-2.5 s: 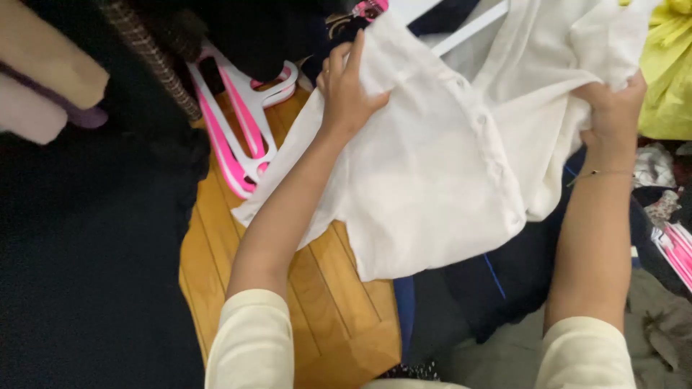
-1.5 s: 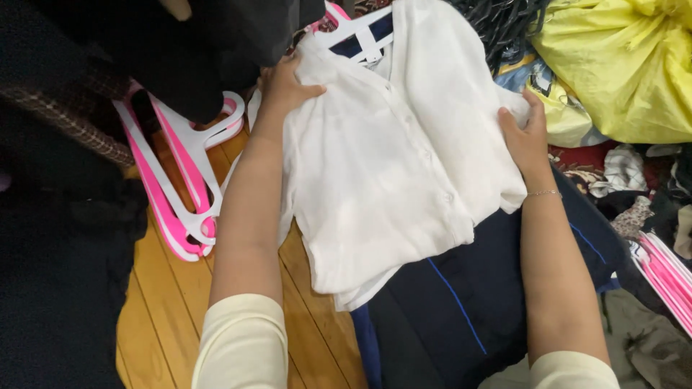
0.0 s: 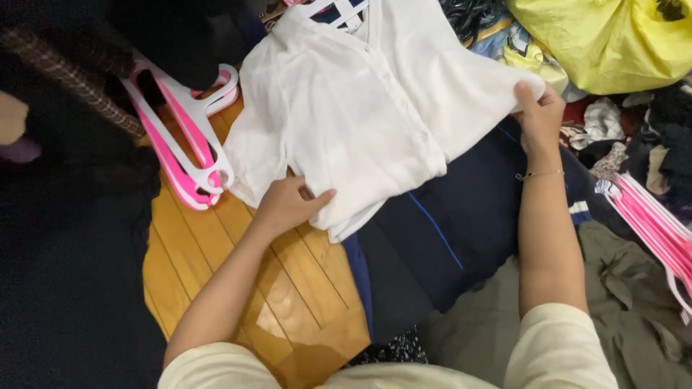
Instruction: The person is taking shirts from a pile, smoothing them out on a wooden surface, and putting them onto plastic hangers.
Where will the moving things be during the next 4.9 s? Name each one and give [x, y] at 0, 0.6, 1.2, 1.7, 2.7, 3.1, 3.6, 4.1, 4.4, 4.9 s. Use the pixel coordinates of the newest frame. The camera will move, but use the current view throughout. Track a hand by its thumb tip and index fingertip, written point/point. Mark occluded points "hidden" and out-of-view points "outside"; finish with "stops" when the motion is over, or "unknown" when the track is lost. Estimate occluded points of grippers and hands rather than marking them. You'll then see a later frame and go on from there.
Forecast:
white button-up shirt on a hanger: [373, 113] [371, 124] [375, 126] [398, 133] [422, 193] [416, 182] [401, 171] [408, 171] [410, 161] [420, 171]
left hand: [331, 195]/[315, 203] [358, 227]/[328, 170] [327, 165]/[335, 156] [367, 217]/[377, 206] [418, 286]/[415, 291] [342, 191]/[344, 182] [290, 176]/[286, 173] [270, 150]/[235, 162] [234, 130]/[255, 123] [373, 171]/[348, 131]
right hand: [518, 82]/[523, 78] [491, 117]/[494, 92] [540, 87]/[546, 77] [551, 143]/[567, 128] [562, 161]/[562, 149] [473, 194]/[477, 169] [411, 191]/[406, 168] [345, 194]/[347, 162] [348, 193]/[348, 161] [375, 162]/[371, 148]

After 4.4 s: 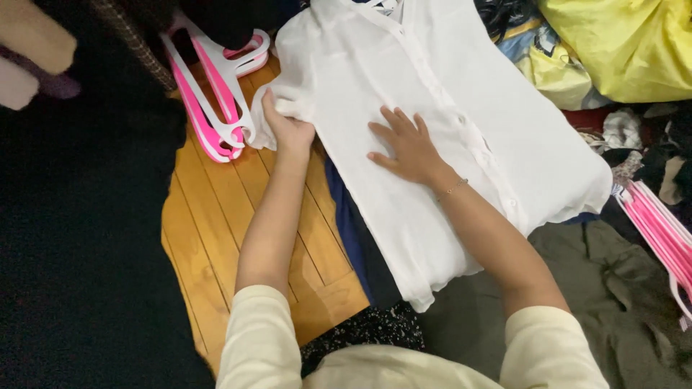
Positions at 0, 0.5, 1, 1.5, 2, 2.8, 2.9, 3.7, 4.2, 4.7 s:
white button-up shirt on a hanger: [432, 130] [444, 134] [245, 173] stops
left hand: [267, 83]/[285, 82] [395, 137]/[374, 100] [371, 147]/[367, 117] [350, 170]/[351, 141] [224, 173]/[224, 157] [8, 254]/outside [9, 251]/outside [7, 253]/outside stops
right hand: [368, 157]/[371, 128] [397, 129]/[396, 115] [378, 145]/[380, 129] [378, 143]/[383, 130] [259, 154]/[234, 131] [136, 216]/[157, 209] [137, 219]/[158, 211] [137, 206]/[143, 210] [146, 214]/[120, 217] [139, 241]/[139, 264]

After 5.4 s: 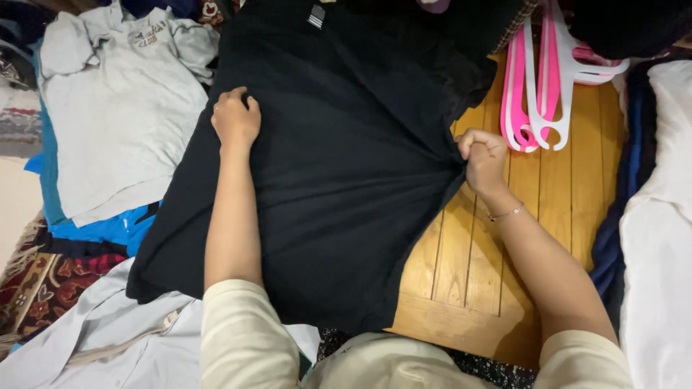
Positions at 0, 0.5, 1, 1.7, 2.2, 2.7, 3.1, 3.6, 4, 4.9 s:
black T-shirt with striped tag: [319, 168] [346, 176] [360, 182] [379, 187] [387, 188] [395, 192] [402, 121] [426, 117] [438, 140] [437, 212]
left hand: [248, 98]/[243, 91] [218, 103]/[213, 96] [239, 104]/[217, 101] [216, 97]/[224, 78] [227, 89]/[226, 74] [247, 89]/[259, 76] [238, 6]/outside [291, 102]/[305, 88] [284, 121]/[292, 110] [293, 168]/[302, 166]
right hand: [468, 145]/[466, 160] [587, 126]/[581, 129] [574, 140]/[578, 138] [621, 127]/[623, 111] [666, 123]/[667, 109] [634, 125]/[629, 127] outside outside outside [674, 337]/[647, 313]

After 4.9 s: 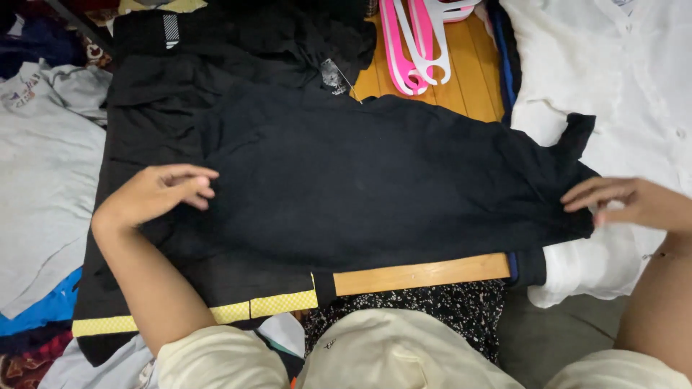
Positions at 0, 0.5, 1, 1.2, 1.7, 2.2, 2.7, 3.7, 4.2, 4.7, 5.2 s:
black T-shirt with striped tag: [362, 178] [371, 178] [374, 178] [376, 179] [377, 181] [375, 183] [378, 185] [382, 180] stops
white plastic hanger: hidden hidden hidden hidden hidden [433, 1] [479, 15] [506, 31] [529, 21] [456, 46] [426, 59]
left hand: [205, 179]/[218, 176] [304, 77]/[305, 70] [310, 86]/[310, 80] [312, 91]/[312, 78] [319, 99]/[321, 93] [322, 99]/[323, 94] [323, 101]/[324, 94] [326, 100]/[334, 102] [325, 96]/[334, 95] [323, 89]/[330, 88] [324, 89]/[333, 85]
right hand: [588, 218]/[565, 207] [452, 99]/[452, 99] [460, 77]/[457, 79] [434, 110]/[431, 106] [439, 111]/[438, 104] [452, 69]/[459, 52] [573, 48]/[552, 37] [539, 91]/[572, 29] [567, 91]/[595, 28] [502, 91]/[496, 25] [465, 99]/[461, 43]

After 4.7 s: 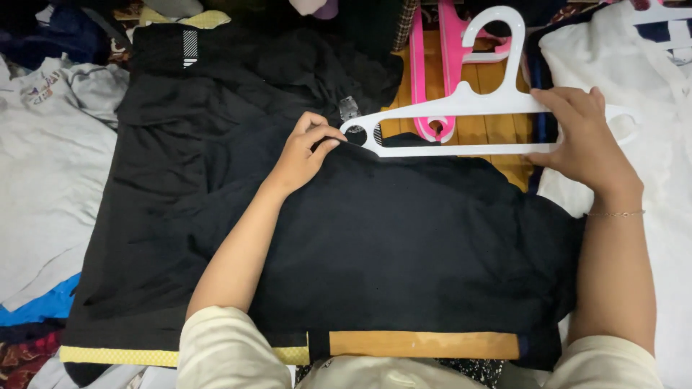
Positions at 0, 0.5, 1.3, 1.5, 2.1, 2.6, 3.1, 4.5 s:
black T-shirt with striped tag: [395, 238] [390, 240] [382, 244] [381, 246] [372, 244] [372, 239] [377, 237] [377, 229]
white plastic hanger: [487, 113] [452, 123] [405, 149] [390, 155] [356, 151] [357, 148] [356, 137] [357, 132]
left hand: [336, 140]/[345, 139] [338, 141]/[347, 138] [354, 142]/[361, 143] [356, 139]/[362, 141] [353, 141]/[343, 117] [331, 147]/[325, 146] [319, 139]/[304, 149] [320, 142]/[310, 151]
right hand: [531, 161]/[534, 94] [489, 163]/[493, 107] [436, 193]/[431, 138] [414, 202]/[414, 149] [386, 199]/[380, 152] [386, 190]/[387, 181] [407, 176]/[404, 176] [433, 174]/[434, 161]

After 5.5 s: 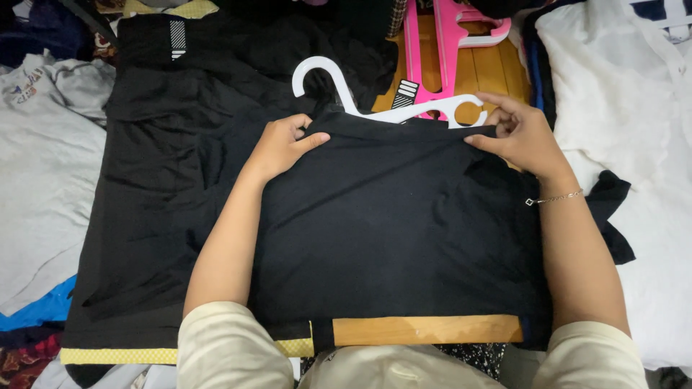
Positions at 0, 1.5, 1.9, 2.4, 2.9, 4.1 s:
white plastic hanger: [362, 116] [348, 111] [353, 121] [360, 120] [372, 141] [373, 102]
left hand: [325, 136]/[315, 141] [328, 144]/[322, 140] [325, 157]/[323, 149] [329, 137]/[318, 155] [327, 138]/[324, 145] [320, 141]/[287, 148]
right hand: [473, 142]/[477, 95] [474, 127]/[470, 119] [474, 123]/[470, 119] [432, 140]/[430, 139] [410, 155]/[417, 146] [500, 125]/[503, 126]

